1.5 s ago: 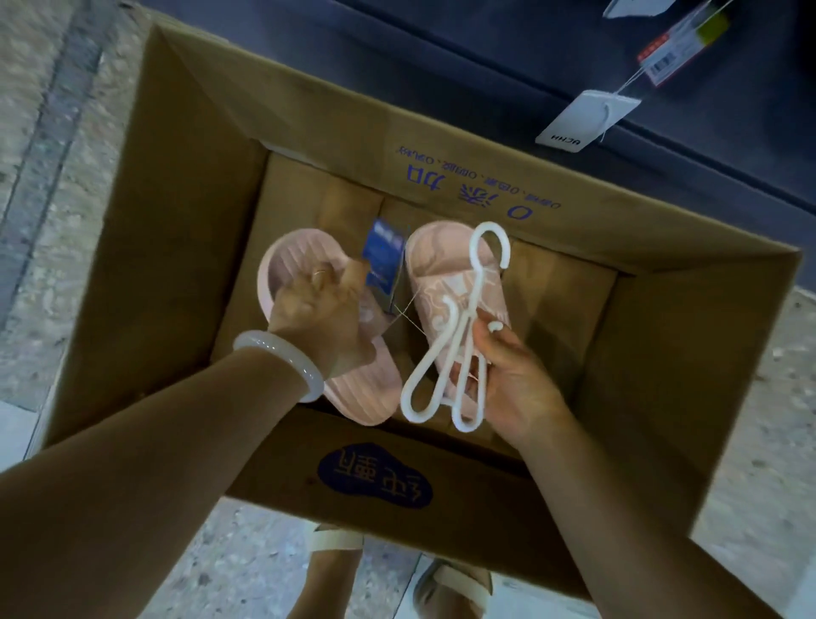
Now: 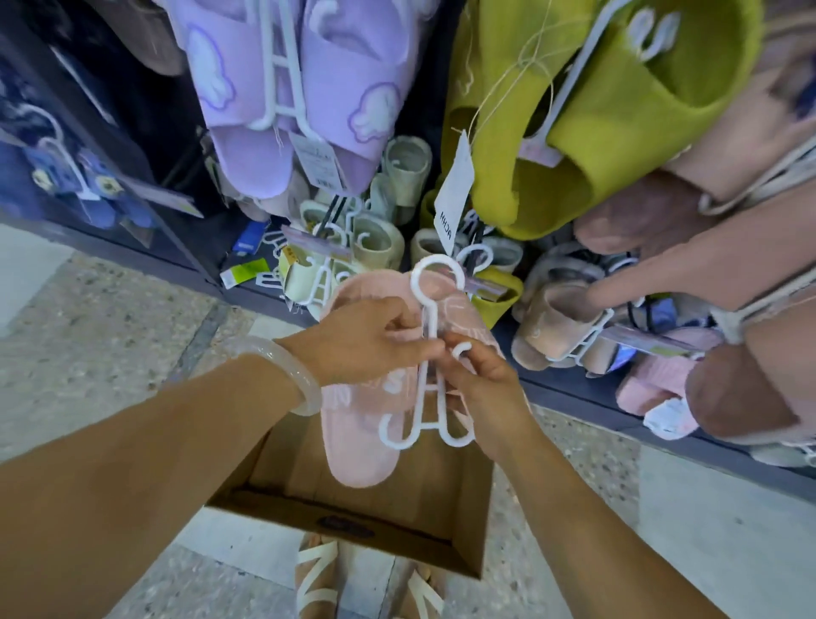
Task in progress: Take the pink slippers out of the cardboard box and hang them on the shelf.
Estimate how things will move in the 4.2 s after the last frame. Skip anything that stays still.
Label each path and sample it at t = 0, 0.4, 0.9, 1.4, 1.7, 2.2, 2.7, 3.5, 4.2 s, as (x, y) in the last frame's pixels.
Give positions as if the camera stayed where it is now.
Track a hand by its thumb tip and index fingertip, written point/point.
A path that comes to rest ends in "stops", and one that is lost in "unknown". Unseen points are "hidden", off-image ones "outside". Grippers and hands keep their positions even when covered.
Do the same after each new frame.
pair of pink lettered slippers with white hanger: (408, 376) (414, 349) (367, 347) (228, 275) (134, 167) (111, 83) hidden hidden hidden
left hand: (443, 344)/(412, 339) (445, 314)/(410, 287) (398, 126)/(380, 148) outside outside unknown
right hand: (435, 354)/(432, 338) (440, 311)/(442, 290) (394, 281)/(398, 244) (365, 73)/(335, 87) outside (386, 109)/(368, 38) unknown

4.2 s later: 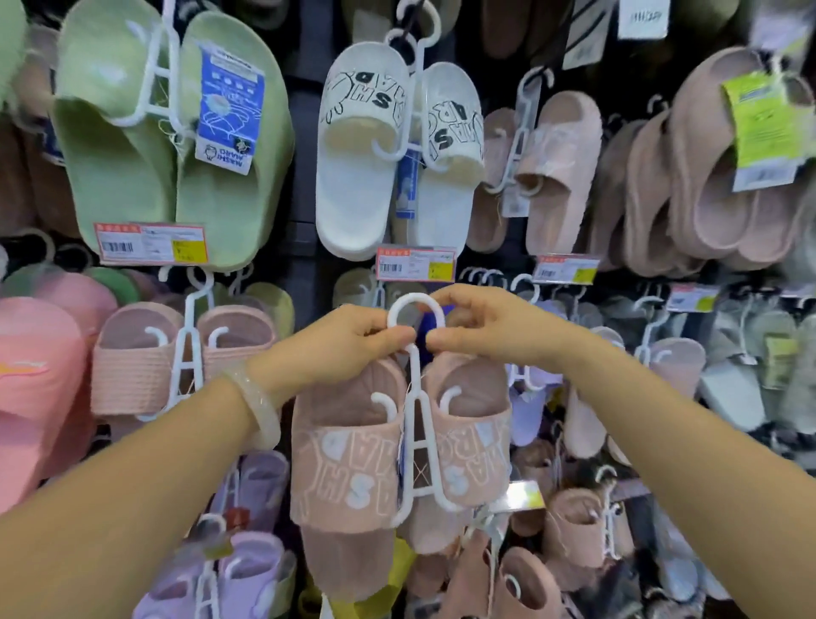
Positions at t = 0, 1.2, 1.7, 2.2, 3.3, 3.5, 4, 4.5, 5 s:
pair of pink lettered slippers with white hanger: (408, 462) (576, 252) (561, 233) (550, 236) (549, 178) (550, 177) (590, 166) (567, 173) (556, 177)
left hand: (414, 328)/(406, 352) (594, 124)/(590, 144) (568, 122)/(574, 142) (574, 117)/(558, 139) (567, 54)/(569, 73) (598, 46)/(556, 76) (630, 147)/(608, 87) (586, 167)/(564, 93) (545, 183)/(545, 123)
right hand: (424, 331)/(414, 316) (626, 90)/(618, 118) (568, 159)/(562, 164) (602, 117)/(567, 144) (612, 102)/(599, 101) (629, 69)/(608, 95) (615, 178)/(630, 119) (601, 179)/(640, 114) (570, 188)/(603, 129)

